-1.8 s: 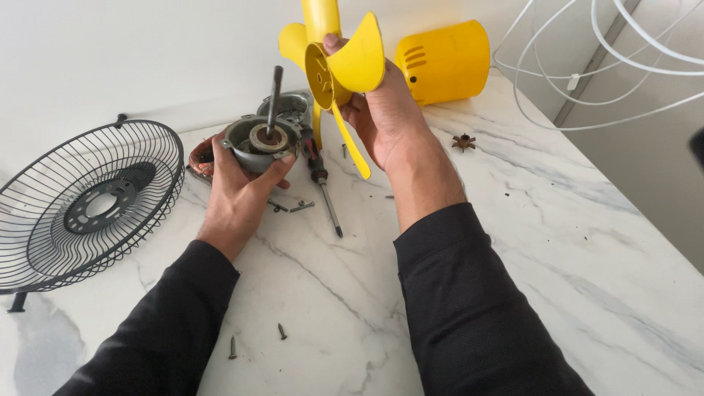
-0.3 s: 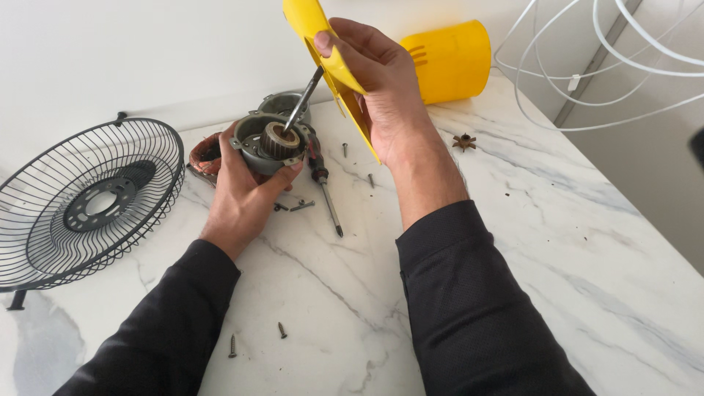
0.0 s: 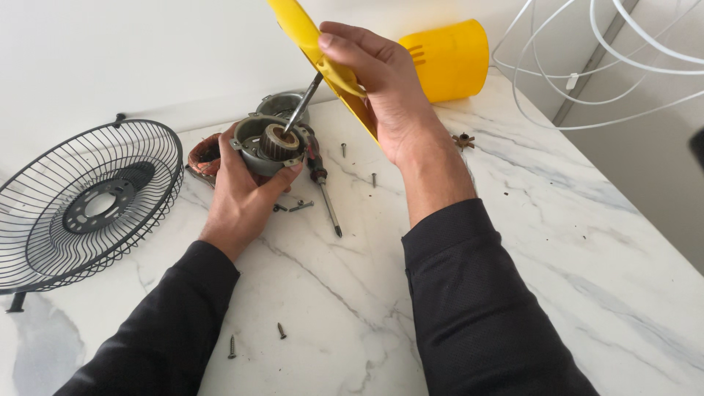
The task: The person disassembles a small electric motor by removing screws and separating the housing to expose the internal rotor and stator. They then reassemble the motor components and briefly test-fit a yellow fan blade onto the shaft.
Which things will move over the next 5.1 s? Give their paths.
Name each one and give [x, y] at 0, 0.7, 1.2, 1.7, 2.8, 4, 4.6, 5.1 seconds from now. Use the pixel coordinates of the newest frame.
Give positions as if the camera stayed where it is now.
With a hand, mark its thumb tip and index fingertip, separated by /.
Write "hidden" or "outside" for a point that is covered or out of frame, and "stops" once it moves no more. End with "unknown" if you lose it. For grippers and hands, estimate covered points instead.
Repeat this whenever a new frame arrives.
yellow fan blade: [329, 64] [316, 73] [314, 75] [303, 74] [287, 80] [343, 66] [378, 61] [398, 83]
motor housing with rotor and shaft: [268, 146] [267, 144] [266, 144] [264, 144] [261, 154] stops
left hand: [295, 163]/[255, 122] [294, 165]/[250, 124] [294, 164]/[252, 126] [293, 161]/[249, 125] [270, 146]/[250, 124] [250, 146]/[243, 126] stops
right hand: [325, 46]/[318, 34] [316, 55]/[319, 71] [313, 61]/[324, 76] [327, 75]/[323, 80] [269, 106]/[299, 69] [324, 52]/[349, 56] [356, 85]/[383, 42] [394, 111]/[390, 76]

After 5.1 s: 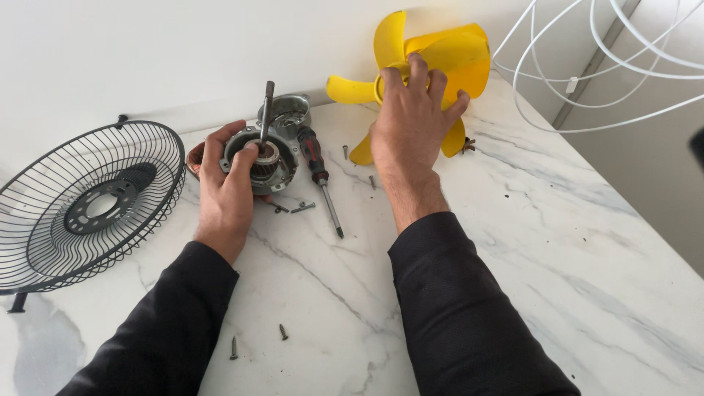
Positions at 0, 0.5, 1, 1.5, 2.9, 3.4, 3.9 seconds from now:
motor housing with rotor and shaft: [260, 160] [259, 159] [258, 164] [256, 159] [252, 152] [290, 121] [301, 91]
copper-wound stator: [196, 161] [196, 161] [196, 161] [196, 161] [196, 161] [221, 156] [236, 154]
left hand: [250, 148]/[247, 127] [246, 149]/[244, 125] [234, 149]/[241, 128] [207, 133]/[237, 122] [194, 133]/[235, 120] [233, 145]/[201, 118] [251, 170]/[214, 128]
right hand: [395, 112]/[390, 77] [339, 95]/[348, 57] [236, 134]/[233, 86] [237, 121]/[238, 91] [253, 198]/[243, 115] [267, 130]/[297, 94] [304, 58]/[293, 87]

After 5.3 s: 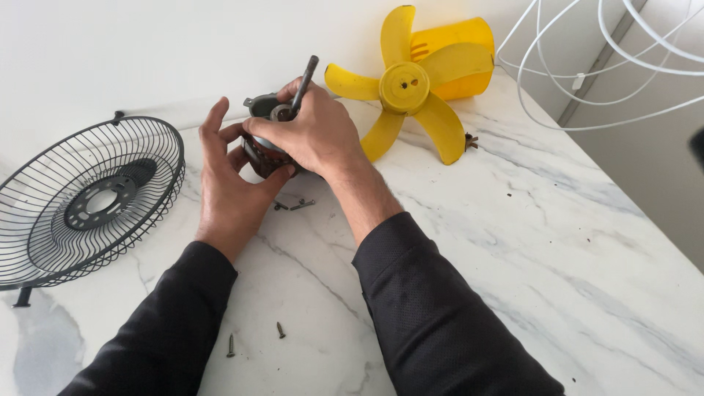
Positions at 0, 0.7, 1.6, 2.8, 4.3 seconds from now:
motor housing with rotor and shaft: [275, 130] [260, 137] [258, 137] [262, 135] [264, 137]
copper-wound stator: [267, 158] [281, 173] stops
silver motor end cover: [263, 107] hidden hidden [278, 109] [299, 106]
left hand: [293, 174]/[222, 104] [285, 153]/[228, 115] [267, 152]/[239, 114] [263, 139]/[248, 119] [298, 174]/[224, 109]
right hand: [248, 129]/[281, 105] [257, 107]/[263, 93] [252, 105]/[253, 64] [292, 89]/[306, 84] [297, 92]/[311, 81]

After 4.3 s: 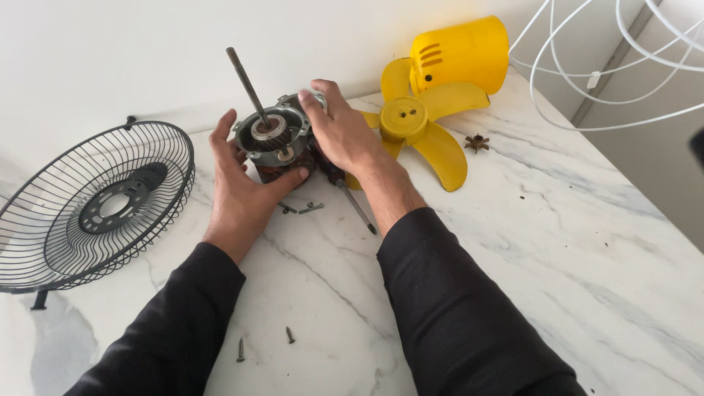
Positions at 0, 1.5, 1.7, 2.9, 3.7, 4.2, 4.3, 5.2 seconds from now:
silver motor end cover: [307, 108] [309, 106] [311, 85] [242, 58] [265, 104] [271, 115] [272, 114] [264, 113]
left hand: [305, 176]/[231, 112] [260, 142]/[231, 119] [267, 148]/[232, 120] [272, 148]/[234, 120] stops
right hand: [304, 94]/[318, 83] [323, 95]/[321, 92] [333, 79]/[335, 75] [297, 61]/[295, 62] [306, 87]/[303, 87] [311, 108]/[301, 102] [310, 108]/[300, 105] [247, 140]/[273, 74]

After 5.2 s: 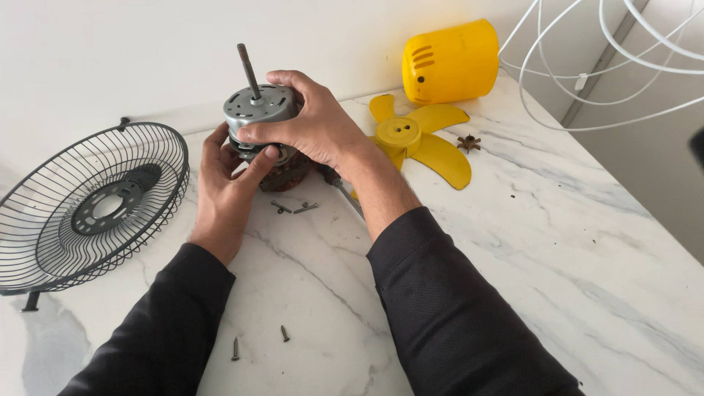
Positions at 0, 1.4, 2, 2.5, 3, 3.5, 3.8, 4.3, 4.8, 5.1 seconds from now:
left hand: [271, 151]/[234, 124] [266, 157]/[213, 120] [270, 155]/[231, 125] [275, 156]/[232, 126] [272, 155]/[231, 124] [268, 157]/[231, 120] [257, 154]/[231, 120] [248, 162]/[228, 118] [238, 164]/[230, 120] [234, 159]/[232, 120]
right hand: [244, 141]/[270, 77] [296, 124]/[292, 83] [294, 137]/[299, 90] [294, 137]/[298, 96] [293, 142]/[297, 96] [294, 143]/[292, 106] [298, 140]/[295, 112] [299, 137]/[296, 119] [296, 134]/[298, 121] [294, 137]/[297, 125]

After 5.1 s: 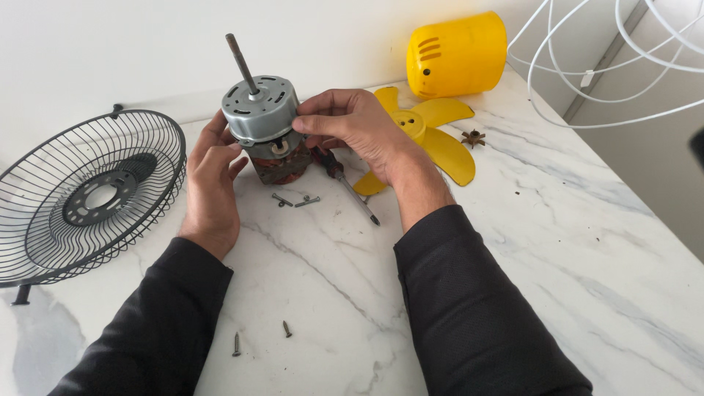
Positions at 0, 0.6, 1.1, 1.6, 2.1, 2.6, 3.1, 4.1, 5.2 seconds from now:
motor housing with rotor and shaft: [271, 142] [272, 143] [272, 144] [271, 144] [271, 144] [270, 145] [268, 143] [265, 138] [254, 130]
copper-wound stator: [282, 166] [282, 166] [282, 166] [282, 166] [282, 166] [282, 169] [277, 166] [270, 161] [262, 149]
silver motor end cover: [260, 107] [262, 107] [262, 108] [261, 108] [262, 108] [260, 109] [259, 107] [254, 106] [242, 97]
left hand: [233, 149]/[230, 109] [236, 142]/[228, 113] [234, 141]/[227, 112] [255, 142]/[230, 113] [270, 151]/[230, 105] [290, 165]/[227, 116] [287, 164]/[229, 112] [280, 159]/[224, 116] [265, 160]/[202, 110]
right hand: [295, 127]/[298, 115] [291, 129]/[296, 102] [305, 118]/[296, 100] [305, 119]/[296, 100] [303, 119]/[293, 98] [302, 120]/[293, 98] [293, 128]/[290, 94] [304, 100]/[311, 95] [301, 106]/[312, 102]

